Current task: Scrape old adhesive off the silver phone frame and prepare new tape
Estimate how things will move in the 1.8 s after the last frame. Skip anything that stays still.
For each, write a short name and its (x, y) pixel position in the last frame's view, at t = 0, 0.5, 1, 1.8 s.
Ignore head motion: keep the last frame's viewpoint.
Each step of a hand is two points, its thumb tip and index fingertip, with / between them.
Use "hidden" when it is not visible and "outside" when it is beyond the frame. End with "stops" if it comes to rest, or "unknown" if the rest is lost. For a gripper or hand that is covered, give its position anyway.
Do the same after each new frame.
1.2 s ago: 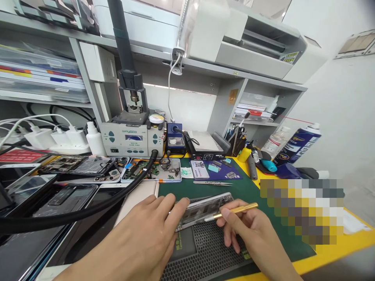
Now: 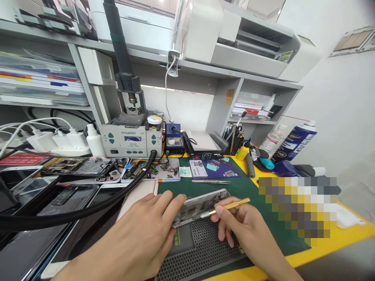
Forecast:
silver phone frame: (199, 208) (198, 208) (194, 205) (192, 205)
gold-handled craft knife: (226, 208) (229, 207) (232, 206) (238, 240)
left hand: (168, 222)/(185, 201) (167, 223)/(184, 200) (167, 222)/(183, 192) (169, 222)/(182, 191)
right hand: (214, 203)/(219, 230) (220, 201)/(220, 215) (228, 198)/(220, 207) (218, 230)/(210, 225)

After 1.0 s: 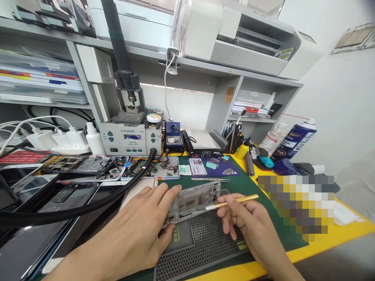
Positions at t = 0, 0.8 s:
gold-handled craft knife: (231, 203) (236, 236)
right hand: (227, 195)/(218, 205) (217, 226)/(209, 222)

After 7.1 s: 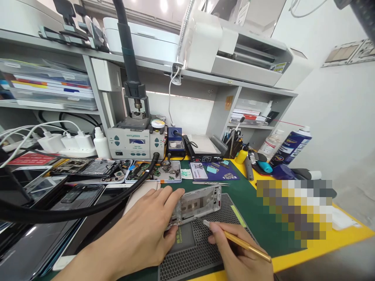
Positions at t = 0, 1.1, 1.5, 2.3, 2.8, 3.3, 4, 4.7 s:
silver phone frame: (194, 205) (193, 203) (192, 203) (189, 204) (190, 204) (190, 205) (187, 199) (187, 199)
gold-handled craft knife: (236, 240) (236, 230) (248, 228) (252, 226) (248, 223) (250, 224) (241, 222) (223, 198)
left hand: (170, 221)/(185, 194) (172, 220)/(184, 189) (173, 221)/(182, 188) (174, 220)/(180, 190) (175, 220)/(181, 193) (177, 221)/(181, 196) (197, 225)/(202, 230) (197, 214)/(194, 229)
right hand: (215, 223)/(211, 231) (217, 217)/(214, 223) (228, 209)/(222, 225) (237, 207)/(228, 227) (235, 209)/(230, 227) (236, 206)/(229, 227) (227, 205)/(222, 227) (208, 194)/(207, 210)

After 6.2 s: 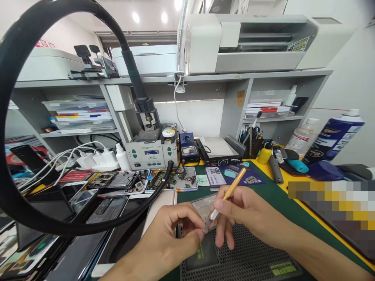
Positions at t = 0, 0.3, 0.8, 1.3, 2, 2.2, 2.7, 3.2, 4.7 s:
gold-handled craft knife: (225, 198) (225, 200) (223, 204) (222, 206) (222, 207) (222, 207) (223, 206) (223, 206) (228, 201)
left hand: (204, 233)/(205, 238) (202, 240)/(204, 245) (201, 245)/(207, 251) (198, 250)/(204, 252) (198, 251)/(211, 256) (200, 252)/(211, 256) (201, 251)/(204, 252) (201, 253)/(207, 253) (203, 226)/(200, 228)
right hand: (211, 205)/(216, 218) (209, 209)/(216, 219) (209, 213)/(215, 225) (209, 212)/(215, 228) (213, 209)/(215, 228) (213, 210)/(216, 227) (210, 212)/(214, 230) (213, 208)/(216, 224) (218, 209)/(216, 208)

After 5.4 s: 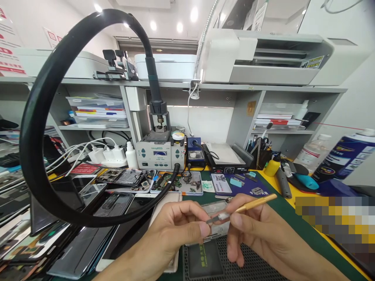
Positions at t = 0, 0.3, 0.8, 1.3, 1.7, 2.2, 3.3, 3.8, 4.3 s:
gold-handled craft knife: (240, 210) (241, 209) (237, 205) (242, 206) (244, 207) (244, 208) (244, 206) (244, 199) (248, 189)
left hand: (214, 229)/(209, 229) (213, 226)/(209, 227) (214, 228)/(211, 229) (209, 219)/(211, 227) (208, 217)/(212, 229) (207, 210)/(210, 230) (209, 210)/(212, 231) (205, 209)/(207, 227) (203, 211)/(198, 223)
right hand: (230, 215)/(227, 215) (230, 215)/(225, 212) (225, 201)/(222, 212) (226, 205)/(222, 214) (225, 206)/(221, 211) (225, 207)/(222, 213) (225, 207)/(222, 214) (229, 195)/(228, 212) (232, 182)/(233, 196)

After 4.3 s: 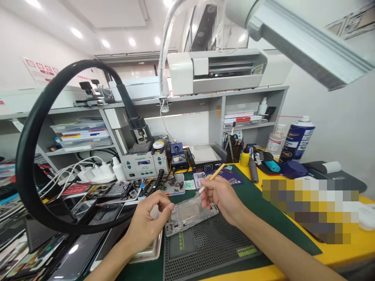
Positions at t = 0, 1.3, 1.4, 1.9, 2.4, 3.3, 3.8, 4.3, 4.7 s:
gold-handled craft knife: (210, 180) (209, 180) (209, 180) (206, 182) (207, 180) (208, 176) (207, 185) (214, 169) (214, 179)
left hand: (174, 204)/(171, 213) (182, 274)/(201, 252) (182, 273)/(201, 251) (186, 277)/(204, 253) (137, 255)/(148, 246) unknown
right hand: (198, 176)/(200, 187) (199, 177)/(197, 180) (198, 177)/(196, 180) (195, 179)/(192, 179) unknown

